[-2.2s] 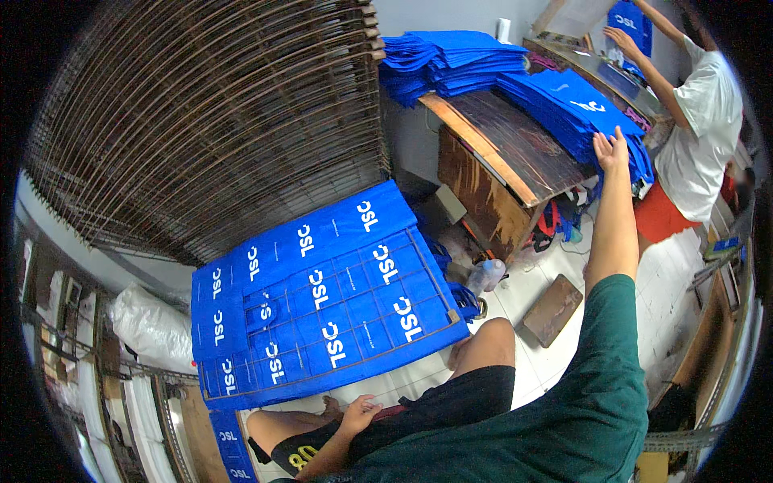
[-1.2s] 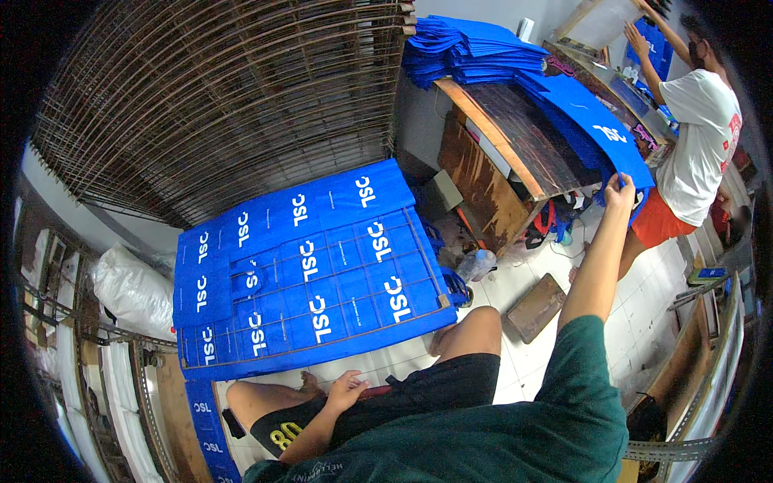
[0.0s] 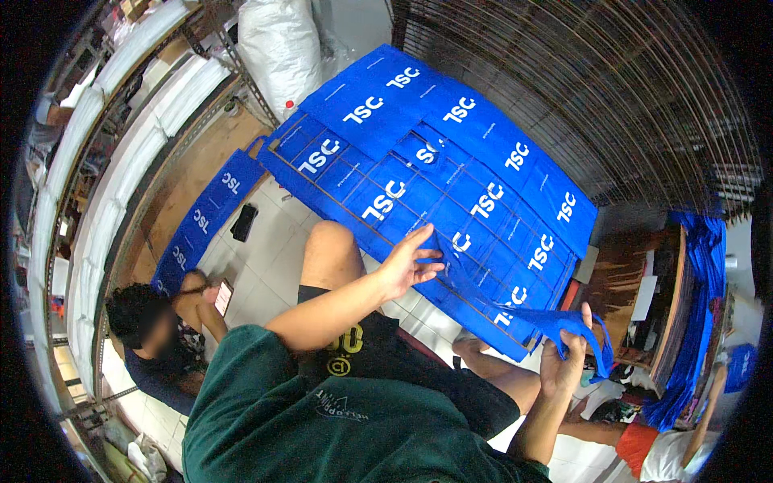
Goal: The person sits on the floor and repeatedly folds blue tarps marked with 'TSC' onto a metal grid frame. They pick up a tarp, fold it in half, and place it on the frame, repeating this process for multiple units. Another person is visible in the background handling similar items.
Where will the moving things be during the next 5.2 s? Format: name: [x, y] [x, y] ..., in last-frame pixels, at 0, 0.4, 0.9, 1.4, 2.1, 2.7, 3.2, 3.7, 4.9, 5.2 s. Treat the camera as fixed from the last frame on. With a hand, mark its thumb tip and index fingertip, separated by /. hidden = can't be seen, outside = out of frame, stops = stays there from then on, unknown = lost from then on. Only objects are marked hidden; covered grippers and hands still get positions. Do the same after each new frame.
blue tote bag with white logo: [513, 314] [505, 249] [441, 133] [424, 155] stops
left hand: [431, 229]/[432, 236] [438, 209]/[435, 194] [377, 132]/[363, 118] [368, 150]/[363, 144] [365, 152]/[359, 142] [364, 151]/[358, 141] [361, 144]/[345, 137] [348, 157]/[336, 148] [361, 176]/[354, 164] [457, 312]/[464, 286]
right hand: [568, 334]/[587, 304] [586, 236]/[590, 223] [532, 187]/[531, 184] [496, 210]/[497, 209] [494, 210]/[500, 212] [492, 220]/[499, 223] [498, 240]/[506, 243] [549, 339]/[562, 336] [529, 387]/[541, 384] [484, 417]/[503, 398]

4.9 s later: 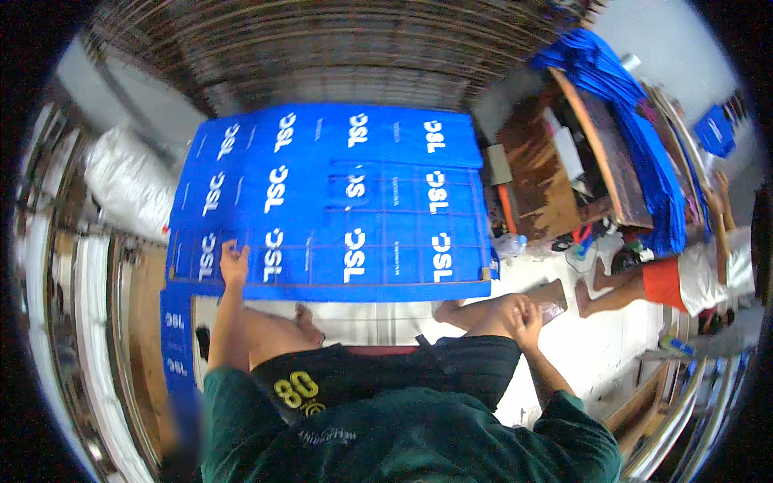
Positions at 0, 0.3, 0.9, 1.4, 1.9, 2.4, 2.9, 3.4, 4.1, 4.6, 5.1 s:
stack of plain blue bags: [598, 65] [598, 65] [598, 65] [598, 65] [598, 65] [598, 65] [598, 65] [603, 56] [599, 53] [599, 54] [606, 45]
left hand: [246, 248]/[235, 242] [375, 308]/[366, 282] [398, 335]/[385, 326] [399, 334]/[383, 327] [400, 338]/[384, 330] [417, 245]/[412, 216] outside outside outside unknown
right hand: [518, 311]/[527, 300] [489, 368]/[493, 341] [489, 357]/[490, 337] [489, 355]/[489, 336] [490, 354]/[492, 334] [613, 164]/[608, 154] [617, 71]/[607, 85] [619, 54]/[607, 72] [607, 51]/[611, 85] [615, 52]/[607, 85] [618, 46]/[625, 75]

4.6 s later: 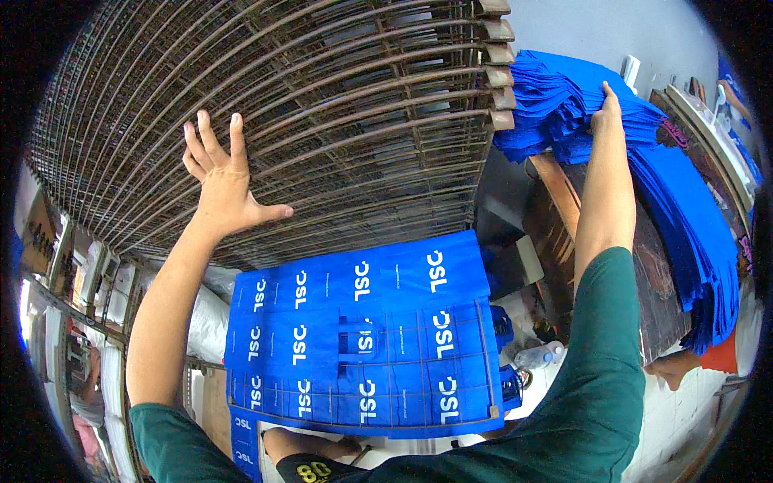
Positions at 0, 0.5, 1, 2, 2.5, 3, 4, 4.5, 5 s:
stack of plain blue bags: [582, 92] [584, 75] [623, 16] [608, 414] [694, 366] [718, 226] [715, 224] [711, 232] [711, 232]
right hand: [598, 76]/[608, 126] [597, 67]/[622, 99] [670, 9]/[661, 5] outside/[685, 371] unknown

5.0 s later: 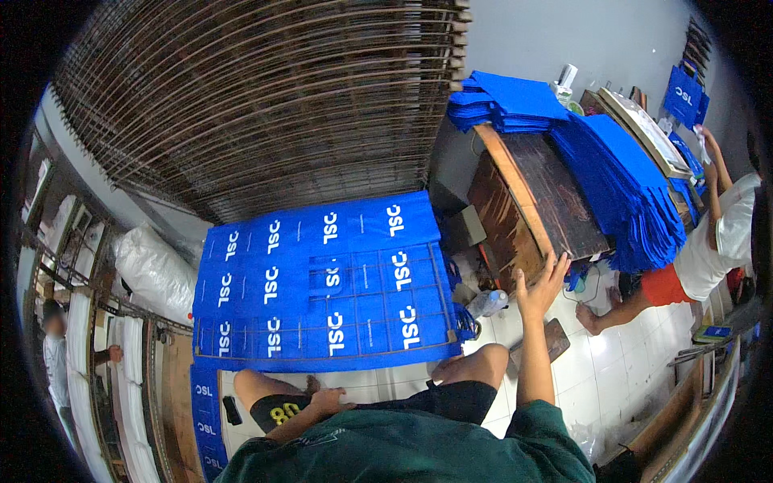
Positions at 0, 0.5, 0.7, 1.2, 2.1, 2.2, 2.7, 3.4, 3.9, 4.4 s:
left hand: [355, 406]/[343, 392] [379, 413]/[368, 406] [383, 425]/[372, 408] [385, 413]/[372, 395] [383, 400]/[371, 387] [387, 404]/[375, 392] [389, 406]/[381, 390] [383, 414]/[379, 398] stops
right hand: [522, 273]/[553, 254] [471, 372]/[482, 356] [476, 369]/[485, 352] [474, 365]/[489, 345] [471, 404]/[465, 380] [464, 417]/[458, 390] [464, 416]/[460, 394] [455, 423]/[451, 400] stops

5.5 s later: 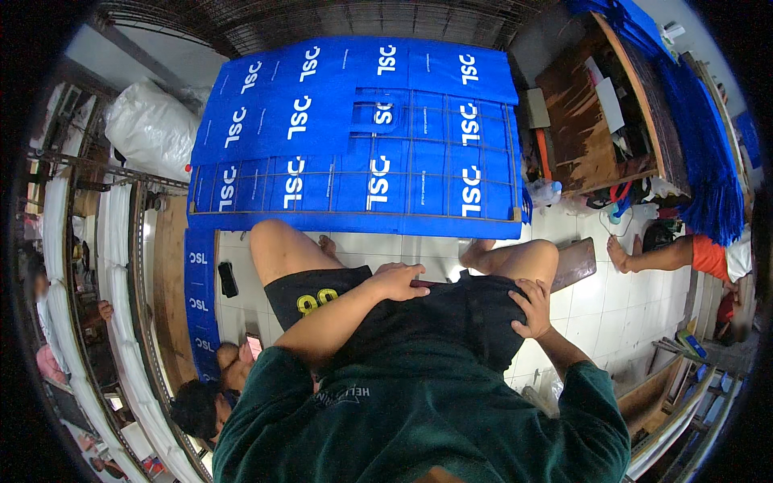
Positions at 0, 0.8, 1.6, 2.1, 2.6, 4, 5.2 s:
left hand: [426, 294]/[420, 273] [426, 295]/[422, 271] [402, 290]/[405, 281] [403, 288]/[411, 279] [403, 285]/[413, 276] [403, 286]/[414, 274] [399, 284]/[405, 276]

